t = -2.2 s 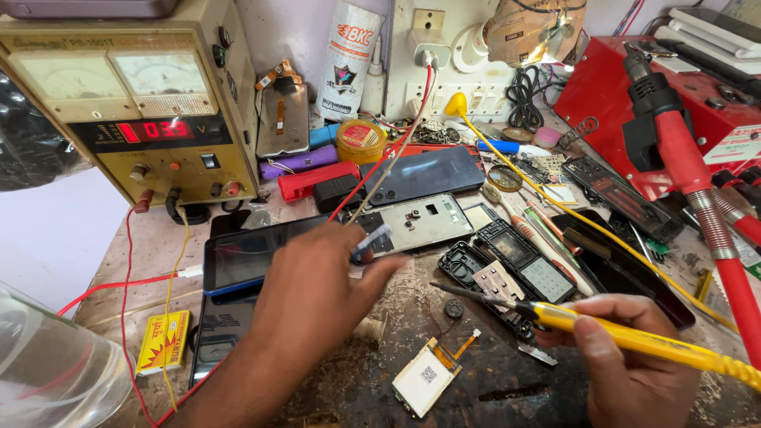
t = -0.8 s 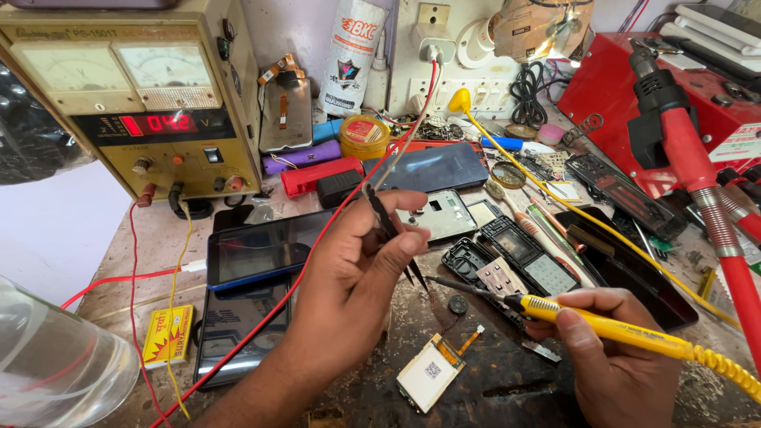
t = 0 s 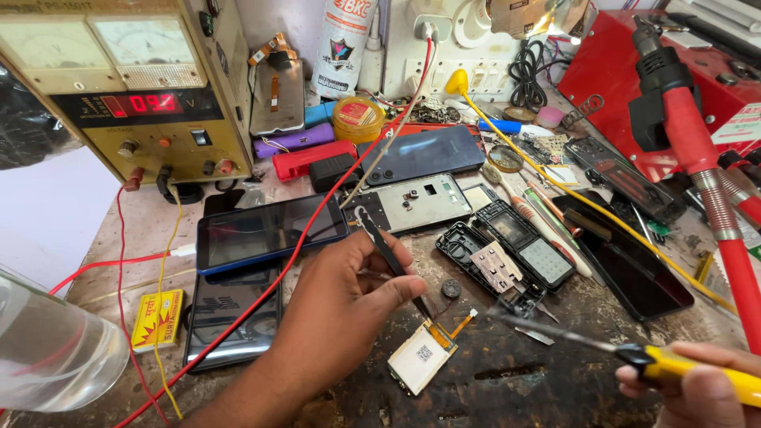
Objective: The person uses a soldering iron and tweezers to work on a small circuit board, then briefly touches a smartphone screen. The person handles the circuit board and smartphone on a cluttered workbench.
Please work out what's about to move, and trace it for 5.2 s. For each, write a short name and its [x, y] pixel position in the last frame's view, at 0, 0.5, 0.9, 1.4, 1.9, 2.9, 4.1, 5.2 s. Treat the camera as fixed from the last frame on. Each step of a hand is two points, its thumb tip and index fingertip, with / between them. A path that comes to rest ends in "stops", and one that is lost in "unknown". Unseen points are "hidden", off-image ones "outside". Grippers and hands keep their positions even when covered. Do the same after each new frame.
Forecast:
yellow soldering iron: [660, 364] [621, 363] [618, 365] [614, 364] [614, 367] [599, 342] [607, 352] [613, 363]
left hand: [418, 283]/[406, 267] [403, 271]/[392, 254] [402, 272]/[389, 254] [404, 273]/[389, 252] [404, 276]/[390, 256] [405, 278]/[393, 256] [411, 279]/[400, 257] [416, 278]/[405, 254]
right hand: [713, 368]/[693, 356] [624, 362]/[620, 348] [616, 365]/[612, 350] [611, 364]/[607, 345] [611, 365]/[610, 349] [590, 335]/[586, 320] [603, 341]/[602, 329] [612, 358]/[608, 342]

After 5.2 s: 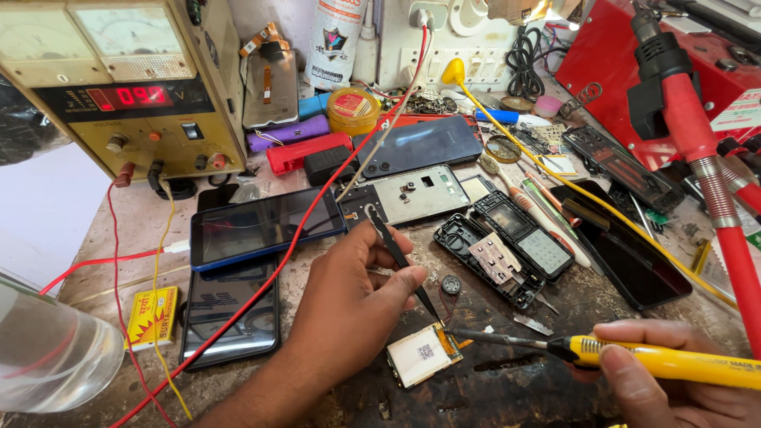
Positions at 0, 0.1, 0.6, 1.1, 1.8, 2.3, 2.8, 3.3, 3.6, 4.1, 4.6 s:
yellow soldering iron: [618, 355] [619, 357] [620, 365] [621, 368] [623, 379] [623, 385] [626, 389] [626, 391] [627, 394] [626, 394] [624, 385]
left hand: [419, 271]/[407, 246] [421, 275]/[409, 257] [424, 281]/[413, 261] [424, 281]/[414, 266] [424, 282]/[415, 266] [426, 282]/[415, 267] [425, 281]/[414, 265] [423, 280]/[414, 258] [424, 278]/[413, 260] stops
right hand: [618, 350]/[614, 334] [618, 350]/[614, 334] [618, 357]/[616, 343] [616, 362]/[614, 346] [619, 376]/[622, 358] [619, 380]/[624, 364] [621, 383]/[627, 367] [628, 387]/[633, 371] [629, 388]/[631, 372] [627, 388]/[632, 374] [617, 385]/[621, 366]

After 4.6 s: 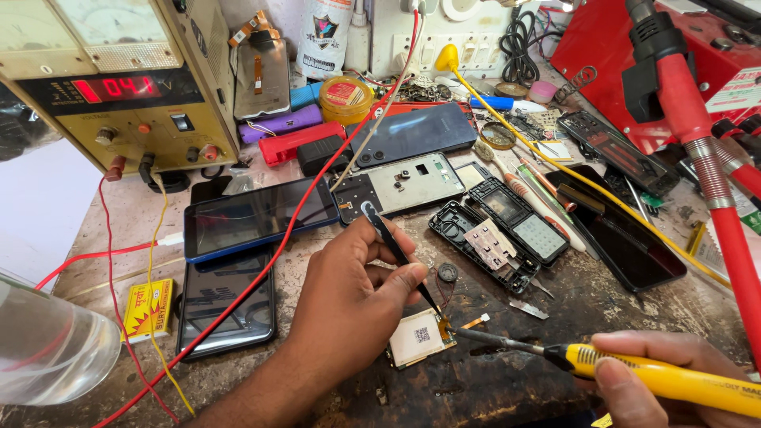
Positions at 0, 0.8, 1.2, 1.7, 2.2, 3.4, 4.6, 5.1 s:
yellow soldering iron: [618, 367] [621, 382] [619, 378] [619, 381] [621, 385] [619, 382] [621, 385] [619, 388]
right hand: [611, 367]/[616, 349] [624, 375]/[626, 359] [618, 371]/[621, 355] [617, 374]/[621, 357] [621, 378]/[622, 363] [617, 377]/[620, 362] [623, 379]/[628, 363] [619, 380]/[622, 368]

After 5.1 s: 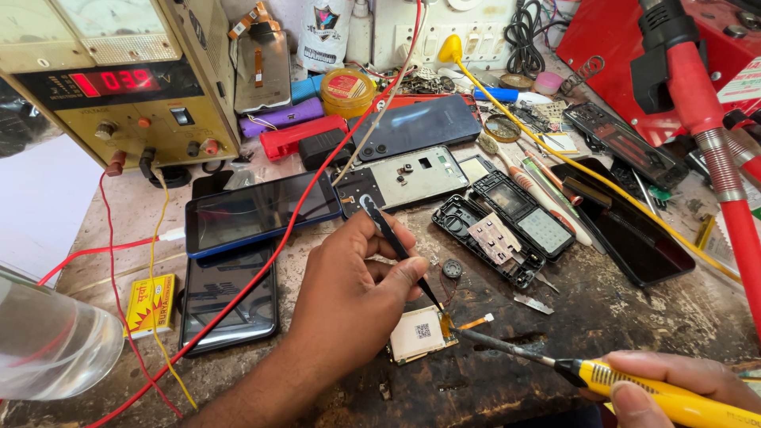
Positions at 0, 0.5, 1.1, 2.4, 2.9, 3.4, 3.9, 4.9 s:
yellow soldering iron: [625, 384] [627, 390] [627, 391] [623, 392] [624, 393] [624, 392] [629, 388] [651, 396]

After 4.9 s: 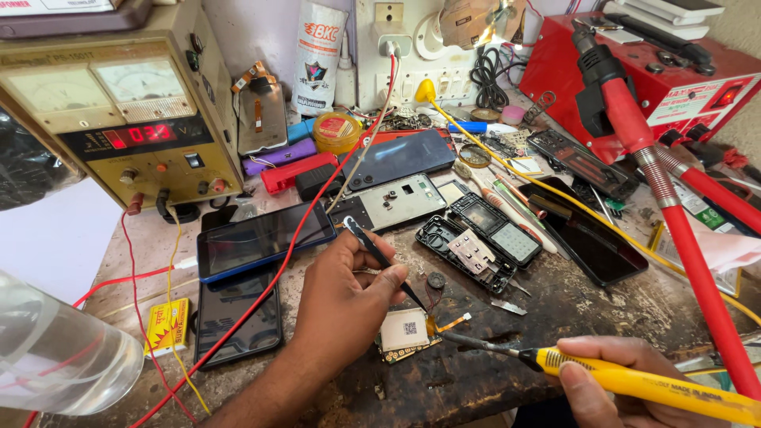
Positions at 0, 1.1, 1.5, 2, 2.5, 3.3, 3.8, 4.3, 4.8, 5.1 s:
yellow soldering iron: [601, 372] [628, 351] [642, 342] [639, 339] [642, 335] [547, 353] stops
black tweezers: [385, 264] [367, 197] [361, 235] [412, 334] [420, 318] [401, 292] [402, 292] stops
small circuit board with flex cable: [408, 338] [408, 338] [408, 338] [407, 316] [425, 317] [411, 303] stops
small white display panel with QR code: [404, 328] [412, 264] [405, 263] stops
left hand: [402, 269]/[390, 257] [384, 201]/[367, 189] [377, 243]/[372, 231] [416, 358]/[401, 326] [403, 346]/[401, 312] [417, 323]/[401, 285] [417, 321]/[405, 293] [419, 320]/[403, 291] stops
right hand: [573, 363]/[580, 346] [611, 340]/[604, 328] [645, 332]/[620, 327] [643, 326]/[617, 324] [641, 326]/[616, 318] [558, 362]/[561, 344] [551, 364]/[552, 344] [542, 365]/[549, 343] [547, 360]/[559, 343] [544, 363]/[561, 343]

